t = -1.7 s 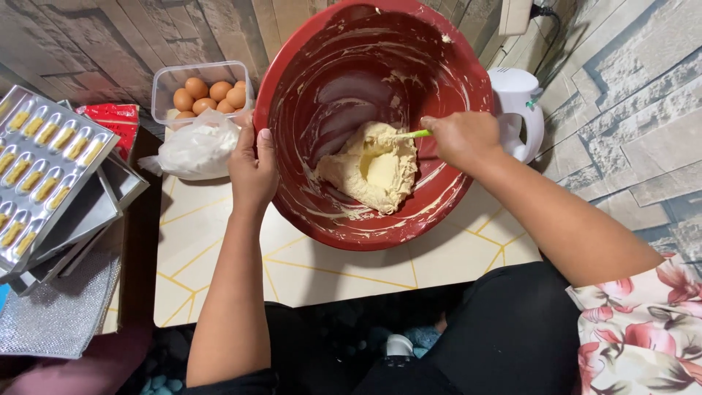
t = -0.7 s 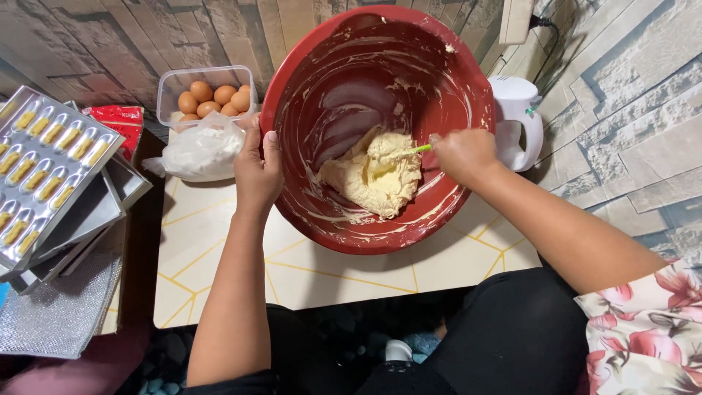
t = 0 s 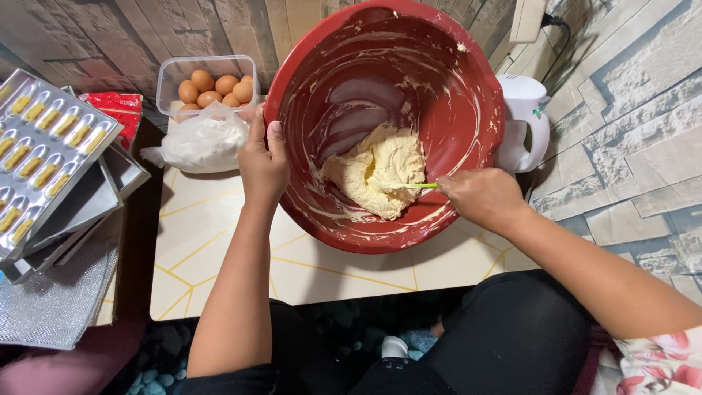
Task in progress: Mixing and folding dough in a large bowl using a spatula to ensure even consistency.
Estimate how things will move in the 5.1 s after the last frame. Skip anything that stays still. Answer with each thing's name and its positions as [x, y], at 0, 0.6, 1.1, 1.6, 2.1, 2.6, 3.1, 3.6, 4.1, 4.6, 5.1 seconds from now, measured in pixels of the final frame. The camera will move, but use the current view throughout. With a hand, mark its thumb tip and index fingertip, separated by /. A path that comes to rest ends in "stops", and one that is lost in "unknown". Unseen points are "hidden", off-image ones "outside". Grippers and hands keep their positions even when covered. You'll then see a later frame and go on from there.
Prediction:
green spatula: [417, 187] [409, 148] [445, 148] [401, 167] [425, 131] [450, 153] [435, 201] [377, 210] [411, 176] [423, 164] [422, 165]
pale yellow dough: [378, 171] [381, 170] [379, 172] [376, 173] [378, 169] [378, 170] [377, 171] [367, 168] [365, 161] stops
right hand: [451, 188]/[453, 189] [427, 149]/[432, 144] [476, 153]/[482, 148] [414, 165]/[419, 168] [454, 132]/[460, 128] [479, 168]/[483, 165] [451, 213]/[463, 225] [390, 222]/[389, 227] [425, 182]/[424, 197] [441, 174]/[434, 191] [437, 177]/[431, 195]

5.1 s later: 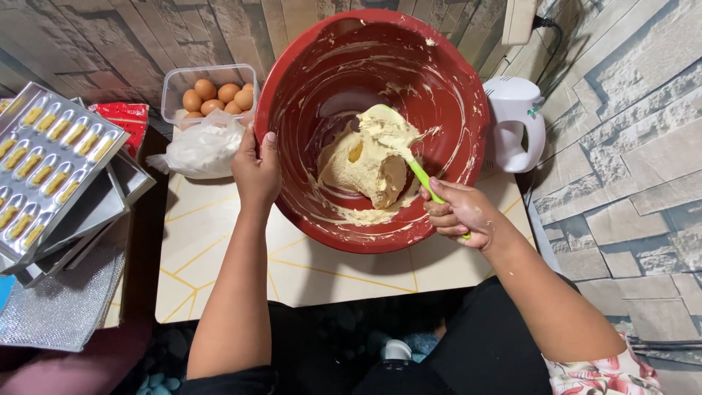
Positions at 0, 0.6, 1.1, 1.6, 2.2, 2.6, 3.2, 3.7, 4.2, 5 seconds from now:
green spatula: [416, 167] [427, 157] [432, 150] [415, 165] [375, 195] [420, 150] [403, 176] [414, 154] [429, 133] [401, 130]
right hand: [430, 178]/[425, 197] [444, 165]/[432, 189] [450, 162]/[434, 186] [422, 179]/[407, 187] [391, 209]/[376, 220] [441, 175]/[429, 168] [429, 189]/[428, 186] [436, 172]/[439, 165] [455, 156]/[452, 150] [425, 152]/[420, 147]

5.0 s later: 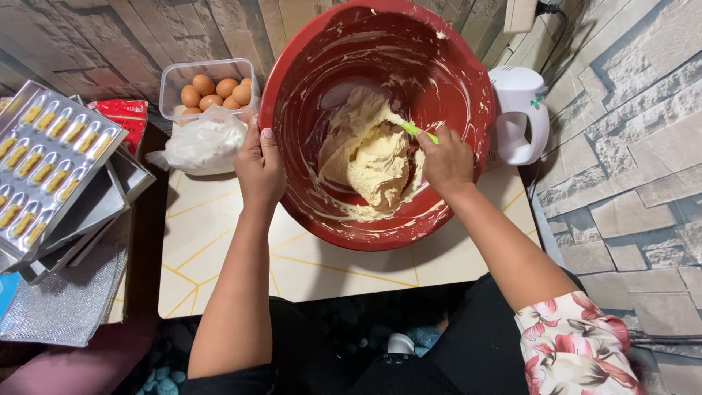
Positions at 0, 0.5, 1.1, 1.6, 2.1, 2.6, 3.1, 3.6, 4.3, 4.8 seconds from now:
green spatula: [401, 124] [449, 131] [425, 117] [375, 115] [398, 132] [414, 119] [388, 105] [365, 119] [365, 153] [380, 173]
left hand: [262, 126]/[260, 106] [264, 126]/[257, 108] [285, 136]/[268, 107] [286, 134]/[272, 103] [271, 132]/[258, 106] [278, 134]/[264, 106] stops
right hand: [426, 146]/[421, 141] [474, 158]/[466, 144] [440, 156]/[440, 133] [401, 146]/[394, 133] [425, 167]/[417, 154] [425, 160]/[422, 136] [408, 146]/[400, 126] [398, 153]/[387, 143] [410, 166]/[393, 164] [417, 184]/[409, 183]

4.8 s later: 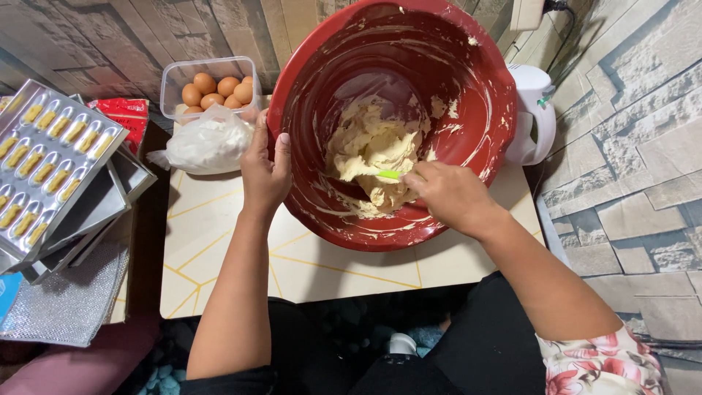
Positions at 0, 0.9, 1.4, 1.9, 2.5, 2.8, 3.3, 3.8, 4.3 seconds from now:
large red mixing bowl: [392, 123] [401, 135] [387, 123] [385, 124] [382, 123] [388, 124] [377, 121] stops
green spatula: [384, 173] [374, 208] [385, 210] [356, 176] [435, 215] [406, 214] [384, 215] [397, 184] [422, 156]
left hand: [282, 130]/[267, 100] [274, 130]/[276, 106] [258, 127]/[265, 109] [261, 125]/[266, 106] [266, 127]/[269, 109] [265, 126]/[267, 110] [259, 127]/[259, 109] stops
right hand: [421, 184]/[413, 183] [414, 215]/[407, 212] [430, 215]/[421, 216] [390, 195]/[384, 187] [477, 216]/[455, 211] [436, 217]/[439, 221] [415, 235]/[402, 228] [429, 191]/[422, 186] [456, 162]/[452, 160]

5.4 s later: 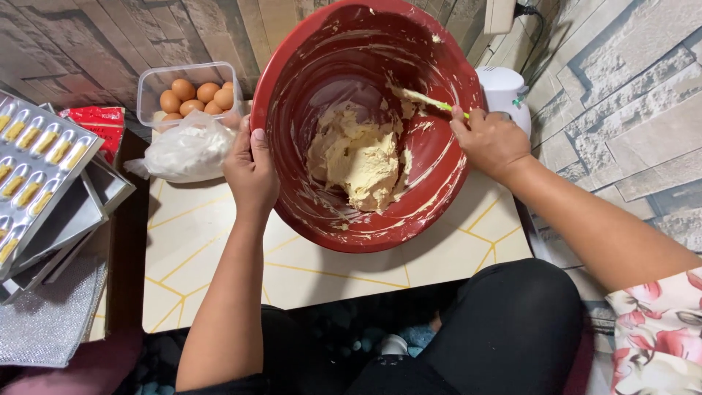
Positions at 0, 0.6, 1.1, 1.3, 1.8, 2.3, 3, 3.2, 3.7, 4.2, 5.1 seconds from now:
green spatula: [439, 105] [420, 205] [366, 198] [370, 171] [433, 157] [392, 196] [378, 202] [388, 198] [418, 158] [413, 174] [423, 180]
left hand: [255, 129]/[252, 109] [254, 134]/[251, 116] [245, 132]/[241, 113] [242, 132]/[237, 115] [244, 132]/[241, 113] [243, 132]/[238, 116] [253, 135]/[250, 114] [243, 133]/[238, 114] [243, 130]/[239, 113] [245, 130]/[242, 110] [249, 132]/[246, 111]
right hand: [467, 119]/[460, 115] [439, 222]/[431, 211] [384, 212]/[377, 202] [394, 186]/[387, 178] [465, 177]/[461, 168] [418, 216]/[410, 209] [399, 216]/[387, 204] [413, 211]/[400, 198] [442, 184]/[443, 174] [449, 187]/[429, 179] [456, 190]/[442, 183]

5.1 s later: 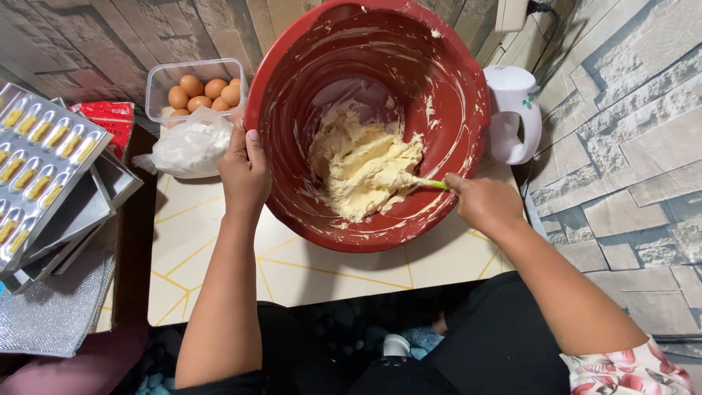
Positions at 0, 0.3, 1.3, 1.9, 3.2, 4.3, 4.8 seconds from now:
green spatula: [427, 182] [436, 159] [381, 204] [388, 189] [377, 173] [391, 209] [383, 209]
right hand: [461, 193]/[447, 186] [462, 175]/[457, 168] [404, 217]/[398, 208] [414, 204]/[406, 183] [402, 189]/[398, 183] [415, 219]/[408, 215] [402, 218]/[397, 214]

